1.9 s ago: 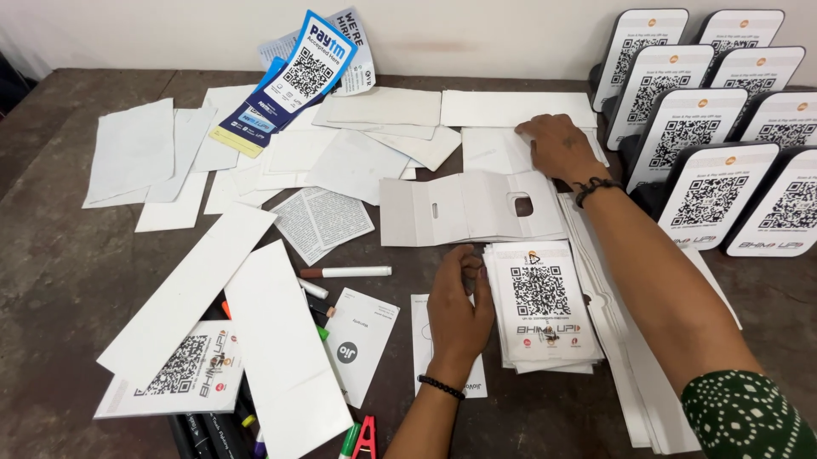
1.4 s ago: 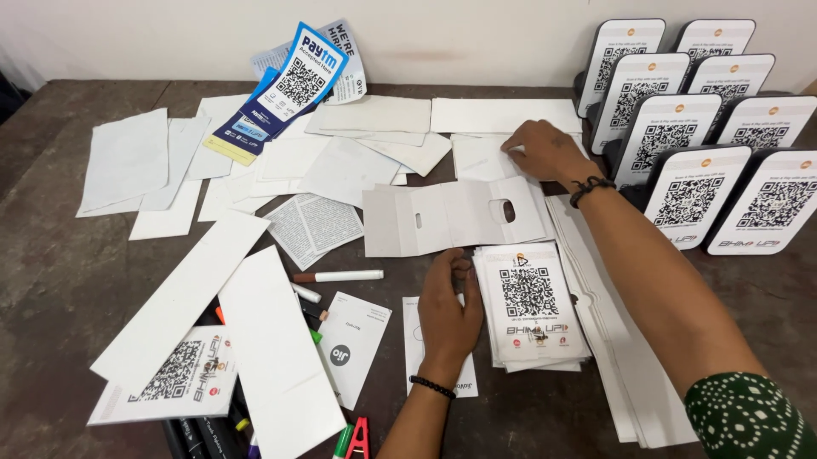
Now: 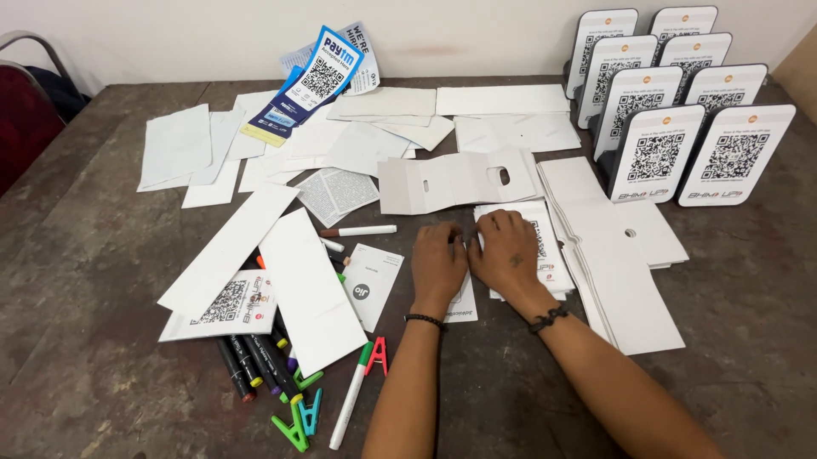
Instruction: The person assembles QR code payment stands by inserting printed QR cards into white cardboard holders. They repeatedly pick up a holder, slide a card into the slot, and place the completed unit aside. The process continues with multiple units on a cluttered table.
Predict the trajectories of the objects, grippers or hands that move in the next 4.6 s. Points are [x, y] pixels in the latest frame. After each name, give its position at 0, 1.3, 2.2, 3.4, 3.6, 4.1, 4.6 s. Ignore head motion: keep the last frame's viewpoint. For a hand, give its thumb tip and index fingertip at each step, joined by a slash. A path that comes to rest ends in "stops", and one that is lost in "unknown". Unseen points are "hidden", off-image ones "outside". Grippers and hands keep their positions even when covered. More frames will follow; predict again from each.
blue Paytm QR flyer: [310, 83] [310, 83] [310, 83] [310, 83] [317, 73] [359, 116] [359, 116]
cream-backed paper flyer: [387, 103] [387, 103] [387, 103] [350, 116] [325, 111] [325, 151] [278, 188]
bluish-white paper sheet: [365, 149] [365, 149] [368, 146] [329, 165] [308, 162] [234, 224] [234, 248]
left hand: [458, 240]/[459, 232] [409, 245]/[399, 210] [412, 171]/[410, 156] [389, 120]/[387, 119] [357, 106]/[359, 97] [297, 157]/[300, 135] [311, 230]/[304, 208]
right hand: [474, 241]/[479, 230] [457, 254]/[459, 251] [456, 253]/[457, 251] [455, 243]/[458, 240] [454, 244]/[458, 240] [453, 248]/[456, 244] [454, 251]/[459, 248]

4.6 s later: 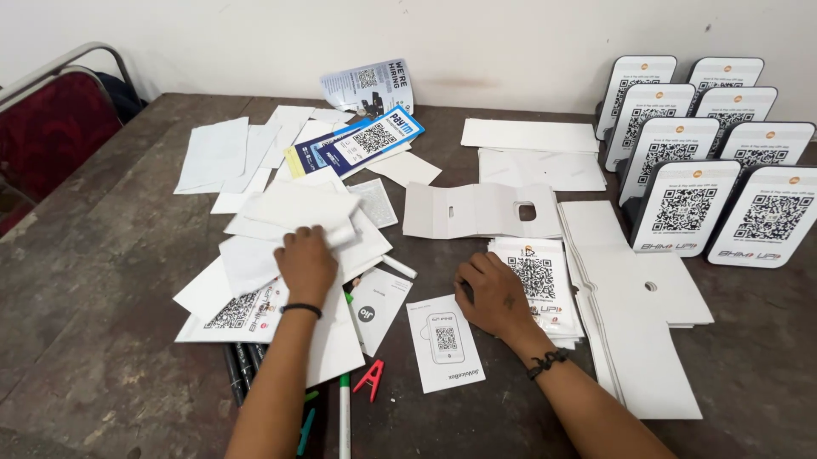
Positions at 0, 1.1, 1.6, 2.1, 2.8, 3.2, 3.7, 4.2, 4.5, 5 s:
long white card strip: hidden [352, 204] [443, 234] [419, 248] [598, 206] [581, 193] [538, 195] [433, 231] [453, 237] [451, 233]
long white card strip: hidden hidden hidden hidden [401, 198] [339, 186] [422, 258] [435, 249] [453, 241] [451, 233]
bluish-white paper sheet: [253, 261] [277, 275] stops
left hand: [325, 251]/[322, 230] [331, 164]/[323, 146] [425, 215]/[419, 194] [395, 259]/[340, 228] [378, 234]/[372, 245] [337, 211]/[327, 224] [392, 245]/[388, 231] [416, 250]/[393, 222] [422, 258]/[421, 236] [430, 258]/[408, 233]
right hand: [460, 285]/[464, 283] [458, 287]/[460, 276] [462, 279]/[493, 224] [471, 264]/[479, 255] [508, 249]/[503, 250] [501, 248]/[497, 253] [502, 255]/[533, 222] [462, 293]/[468, 261] [463, 286]/[467, 261] [451, 292]/[459, 265]

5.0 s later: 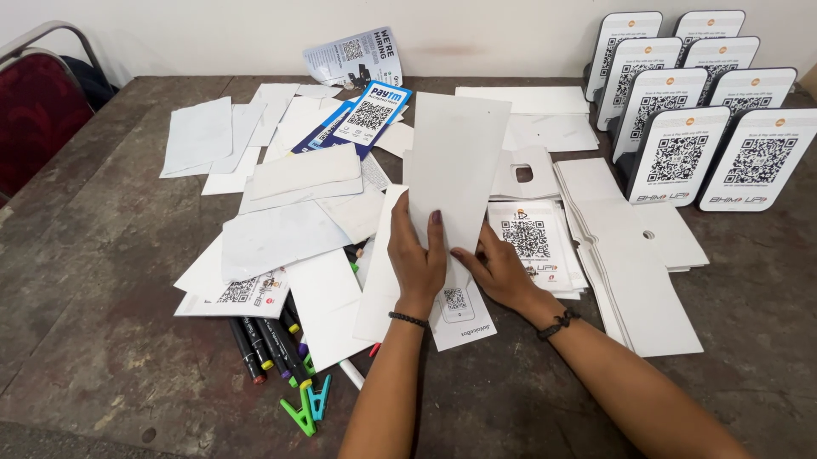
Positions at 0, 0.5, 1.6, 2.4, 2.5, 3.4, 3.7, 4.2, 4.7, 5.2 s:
long white card strip: [453, 189] [455, 182] [367, 197] [411, 193] [397, 206] [465, 180] [460, 185] [454, 203] [474, 59] [506, 65]
long white card strip: [453, 189] [455, 182] [367, 197] [411, 193] [397, 206] [465, 180] [460, 185] [454, 203] [474, 59] [506, 65]
left hand: [436, 213]/[411, 191] [494, 235]/[401, 191] [389, 220]/[369, 213] [478, 232]/[425, 191] [485, 235]/[420, 189] [464, 222]/[413, 185] [468, 221]/[409, 185] [495, 229]/[404, 192] [540, 263]/[512, 212] [533, 252]/[522, 202]
right hand: [456, 249]/[462, 222] [456, 258]/[469, 258] [435, 281]/[449, 215] [463, 252]/[460, 227] [470, 247]/[464, 228] [484, 224]/[488, 217] [484, 225]/[487, 214] [471, 244]/[472, 232] [537, 103]/[534, 88] [553, 82]/[549, 68]

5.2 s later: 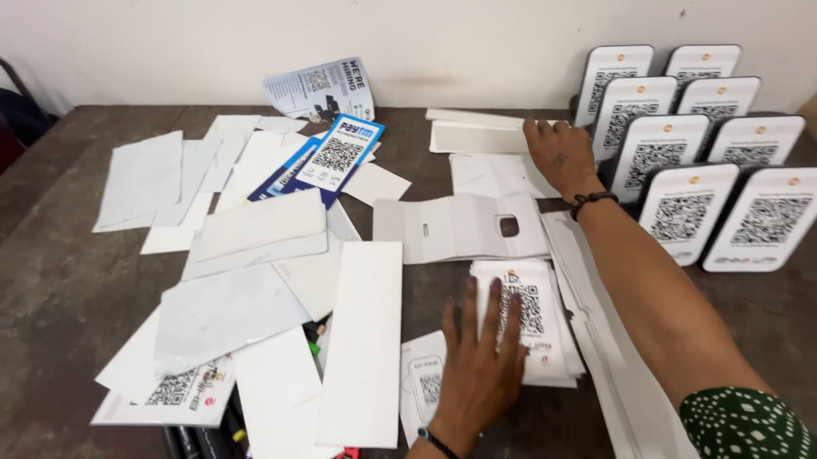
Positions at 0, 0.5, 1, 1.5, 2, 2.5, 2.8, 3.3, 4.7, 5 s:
long white card strip: [492, 125] [495, 132] [501, 136] [532, 193] stops
long white card strip: [492, 125] [495, 132] [501, 136] [532, 193] stops
long white card strip: [364, 340] [364, 340] [364, 340] [364, 340] [381, 333] [386, 276] [412, 278] [427, 249] [440, 267] [428, 273]
left hand: [525, 350]/[512, 297] [521, 346]/[509, 297] [521, 348]/[506, 305] [495, 345]/[484, 324] [426, 339]/[371, 306] [431, 326]/[358, 309] [457, 348]/[364, 332] [474, 332]/[370, 292] [351, 313]/[338, 301] [343, 314]/[337, 302]
right hand: [542, 140]/[537, 126] [533, 150]/[530, 143] [536, 156]/[518, 140] [446, 258]/[441, 250] [437, 328]/[435, 319] [441, 334]/[437, 307] [433, 351]/[433, 345] [434, 335]/[446, 333] [488, 292]/[495, 294] [473, 297]/[476, 308]

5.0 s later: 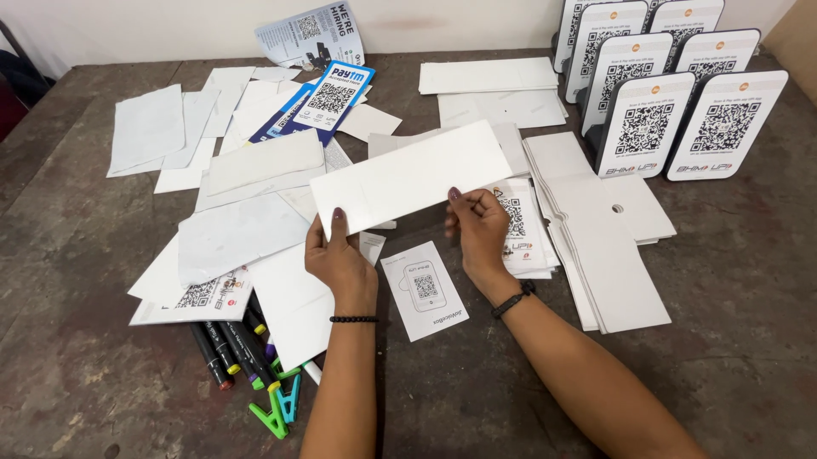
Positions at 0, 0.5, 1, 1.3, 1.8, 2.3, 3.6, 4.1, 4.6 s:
long white card strip: [411, 179] [380, 178] [406, 186] [463, 127] [490, 62] [483, 69] [487, 75] stops
left hand: [338, 214]/[332, 207] [307, 226]/[296, 224] [325, 218]/[317, 211] [369, 206]/[387, 198] [413, 219]/[413, 205] [407, 215]/[407, 201] [401, 210]/[400, 201] [356, 220]/[326, 208] [327, 251]/[271, 241]
right hand: [451, 193]/[455, 204] [424, 214]/[430, 222] [427, 211]/[405, 190] [487, 125]/[469, 110] [499, 65]/[490, 57] [492, 77]/[483, 73] [486, 98]/[476, 100] [408, 238]/[402, 247] [399, 264]/[394, 272]

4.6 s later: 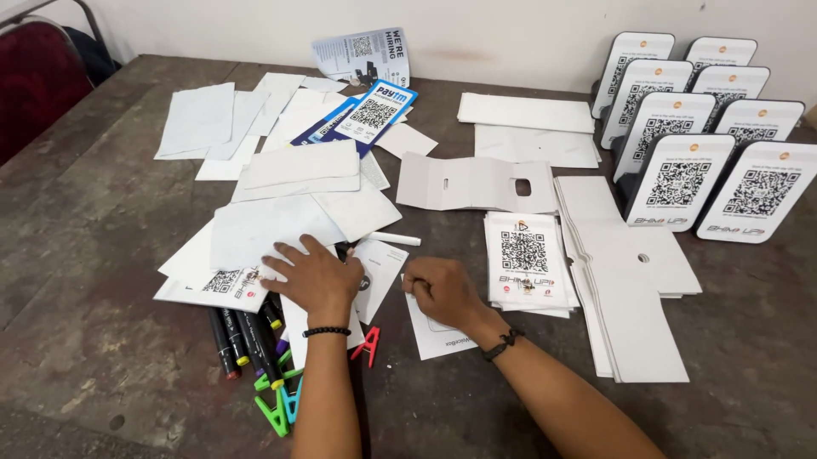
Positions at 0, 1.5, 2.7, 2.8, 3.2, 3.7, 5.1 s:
long white card strip: [306, 306] [316, 246] [412, 171] [409, 174] [414, 175] [423, 171] [432, 188]
bluish-white paper sheet: [272, 231] [241, 197] [246, 213] [246, 213] [246, 213] [246, 213] hidden
left hand: [351, 256]/[300, 239] [294, 226]/[275, 230] [400, 221]/[375, 194] [402, 221]/[378, 196] [415, 225]/[372, 193] [447, 242]/[372, 188] [374, 214]/[366, 202]
right hand: [420, 277]/[414, 284] [426, 271]/[414, 279] [430, 236]/[435, 222] [434, 233]/[442, 217] [426, 244]/[436, 230] [421, 246]/[437, 235] [478, 213]/[467, 232]

